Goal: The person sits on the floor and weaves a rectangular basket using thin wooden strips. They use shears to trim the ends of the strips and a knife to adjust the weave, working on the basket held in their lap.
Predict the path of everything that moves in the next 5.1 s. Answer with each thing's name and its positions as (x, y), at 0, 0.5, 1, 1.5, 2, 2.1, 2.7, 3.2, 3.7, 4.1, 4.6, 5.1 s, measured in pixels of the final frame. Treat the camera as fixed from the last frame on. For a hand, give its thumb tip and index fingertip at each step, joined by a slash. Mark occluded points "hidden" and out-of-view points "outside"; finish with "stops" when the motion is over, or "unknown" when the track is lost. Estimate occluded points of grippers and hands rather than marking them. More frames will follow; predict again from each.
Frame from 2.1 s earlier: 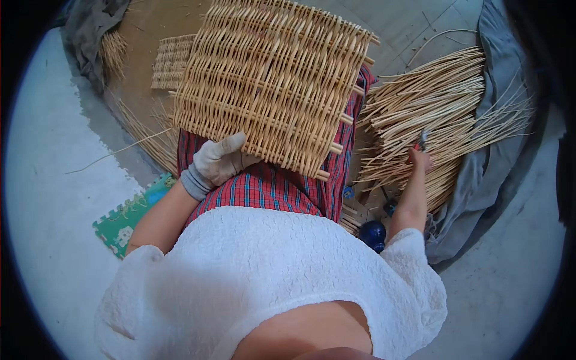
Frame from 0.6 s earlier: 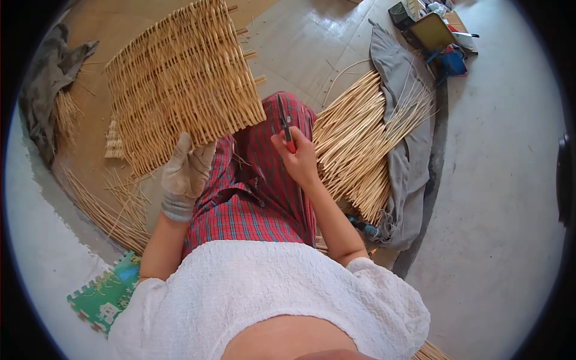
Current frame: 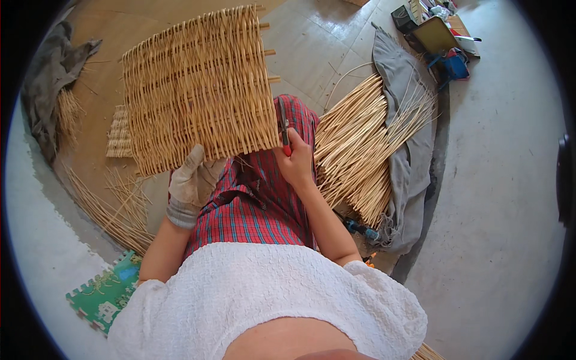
large woven wicker panel: (200, 90) (197, 93) (216, 100) (223, 106) (220, 108) (222, 108) (215, 109) (235, 112) (225, 110) (224, 107) (226, 107) (231, 103)
red-handled pruning shears: (285, 130) (281, 119) (291, 110) (300, 90) (304, 88) (305, 85) (290, 82) (322, 133) (310, 152) (297, 148) stops
left hand: (193, 149)/(210, 132) (195, 152)/(212, 135) (204, 161)/(220, 143) (207, 167)/(224, 147) (208, 169)/(224, 151) (208, 171)/(222, 152) (205, 170)/(218, 152) (298, 215)/(309, 206) (306, 133)/(318, 108) (300, 131)/(311, 111) stops
right hand: (272, 141)/(280, 137) (276, 128)/(286, 121) (272, 123)/(284, 114) (282, 105)/(293, 91) (287, 99)/(296, 105) (288, 94)/(293, 98) (278, 88)/(292, 88) (307, 138)/(304, 145) (297, 155)/(304, 159) (286, 155)/(298, 153) (288, 162)/(305, 144) (290, 162)/(306, 146)

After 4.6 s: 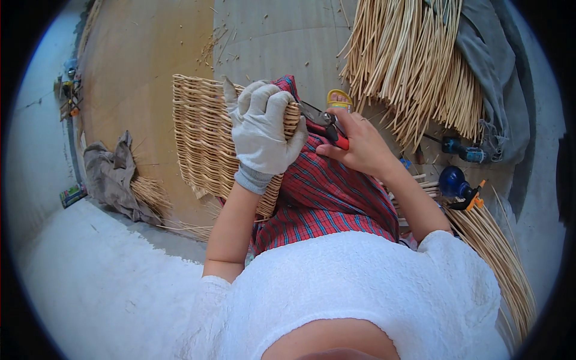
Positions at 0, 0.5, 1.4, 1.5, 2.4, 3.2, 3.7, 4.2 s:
large woven wicker panel: (223, 144) (220, 143) (237, 147) (237, 147) (213, 151) (216, 148) (217, 150) (219, 155)
red-handled pruning shears: (328, 124) (327, 123) (346, 115) (354, 113) (336, 128) (321, 136) (336, 120) (334, 116)
left hand: (299, 120)/(290, 98) (299, 121)/(290, 100) (261, 117)/(237, 80) (199, 106)/(182, 87) (298, 139)/(272, 108) (290, 132)/(275, 105) (288, 126)/(275, 104) (292, 123)/(274, 98)
right hand: (318, 151)/(330, 113) (320, 151)/(332, 114) (331, 135)/(339, 134) (333, 137)/(340, 137) (323, 150)/(343, 134) (310, 156)/(324, 127) (318, 138)/(335, 131) (304, 146)/(297, 129)

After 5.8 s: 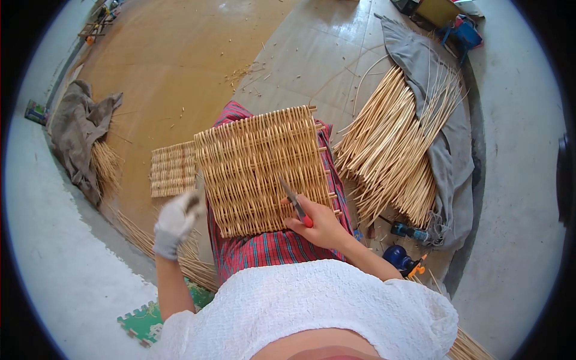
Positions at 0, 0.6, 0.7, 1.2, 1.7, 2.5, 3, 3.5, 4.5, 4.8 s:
large woven wicker panel: (265, 171) (276, 178) (276, 179) (276, 173) (276, 172) (268, 165) (261, 160) (260, 154) (271, 152) (268, 153)
red-handled pruning shears: (296, 204) (343, 158) (339, 157) (324, 156) (336, 160) (342, 137) (342, 199) (342, 192) (332, 173) (331, 169)
left hand: (201, 210)/(197, 196) (311, 115)/(305, 99) (321, 111)/(316, 95) (319, 91)/(319, 91) (252, 57)/(258, 52) (287, 161)/(297, 142) (322, 170)/(328, 155) (325, 165)/(331, 144) (308, 133)/(307, 108) (305, 133)/(301, 106)
right hand: (286, 224)/(288, 205) (332, 175)/(330, 169) (327, 174)/(324, 166) (318, 172)/(306, 162) (325, 175)/(322, 177) (325, 154)/(326, 148) (334, 213)/(338, 197) (335, 204)/(332, 184) (328, 189)/(331, 163) (327, 183)/(334, 163)

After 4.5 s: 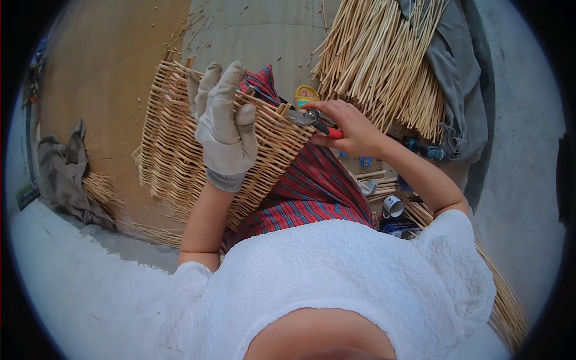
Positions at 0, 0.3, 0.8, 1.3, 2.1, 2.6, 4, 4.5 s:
large woven wicker panel: (216, 144) (215, 147) (213, 138) (239, 142) (249, 138) (245, 132) (235, 129) (198, 146)
red-handled pruning shears: (313, 121) (310, 115) (294, 109) (326, 104) (305, 106) (285, 89) (276, 55) (305, 122)
left hand: (250, 104)/(237, 66) (246, 105)/(228, 69) (205, 125)/(172, 82) (193, 89)/(179, 71) (251, 61)/(248, 49) (186, 74)/(185, 34) (324, 177)/(340, 140) (273, 107)/(256, 81)
right hand: (313, 144)/(308, 107) (310, 134)/(312, 105) (295, 130)/(290, 101) (316, 123)/(325, 113) (300, 116)/(306, 98) (276, 104)/(286, 87) (274, 75)/(289, 65) (296, 141)/(307, 122)

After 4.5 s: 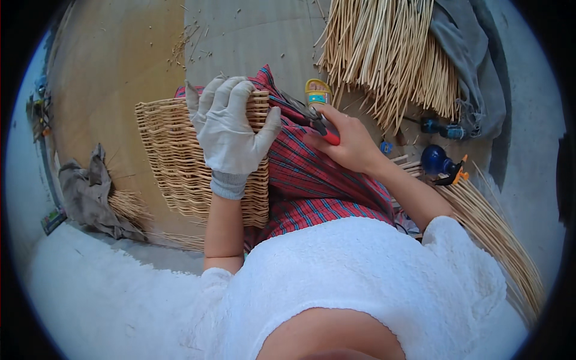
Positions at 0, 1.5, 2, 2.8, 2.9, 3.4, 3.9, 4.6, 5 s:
large woven wicker panel: (209, 157) (206, 161) (206, 161) (196, 143) (211, 154) (208, 163) (205, 166) (221, 138) (188, 137)
red-handled pruning shears: (312, 118) (295, 107) (289, 105) (321, 95) (321, 103) (305, 126) (301, 127) hidden hidden
left hand: (276, 109)/(253, 86) (147, 152)/(141, 148) (161, 152)/(151, 146) (221, 206)/(196, 183) (274, 191)/(248, 159) (279, 131)/(261, 104) (283, 132)/(258, 101) (288, 159)/(253, 124) (190, 205)/(169, 191)
right hand: (305, 139)/(316, 118) (291, 125)/(306, 98) (288, 126)/(295, 98) (311, 114)/(317, 109) (310, 123)/(317, 115) (303, 142)/(309, 113) (299, 143)/(303, 115) (346, 115)/(353, 100) (344, 132)/(347, 120)

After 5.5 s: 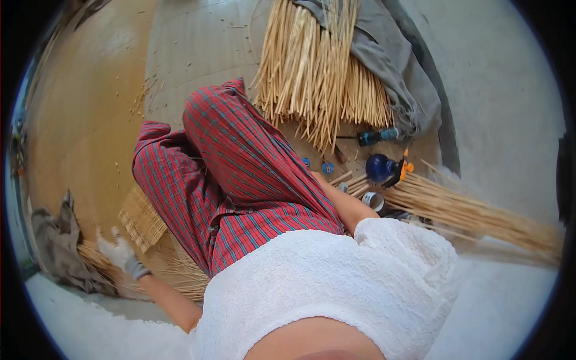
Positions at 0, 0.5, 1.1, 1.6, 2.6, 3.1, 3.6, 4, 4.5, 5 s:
large woven wicker panel: (144, 216) (144, 216) (144, 216) (146, 213) (206, 163) (208, 163) (210, 164) (211, 167) (213, 167) (215, 159)
long thin wooden strip: hidden hidden hidden (313, 29) (330, 42) (314, 44) (302, 50) (240, 59) (242, 58) (264, 49)
left hand: (112, 227)/(98, 227) (151, 190)/(135, 187) (185, 231)/(191, 228) (159, 222)/(164, 214) (137, 169)/(124, 159) (208, 128)/(189, 99) (210, 127)/(189, 101) (183, 112)/(167, 105) (181, 114)/(170, 108) (186, 111)/(174, 107)
right hand: (296, 187)/(298, 179) (299, 166)/(299, 162) (331, 116)/(336, 113) (325, 80)/(320, 79) (271, 75)/(274, 76) (265, 72)/(270, 74) (234, 97)/(241, 96) (271, 107)/(276, 96) (328, 134)/(335, 129) (280, 73)/(282, 71)

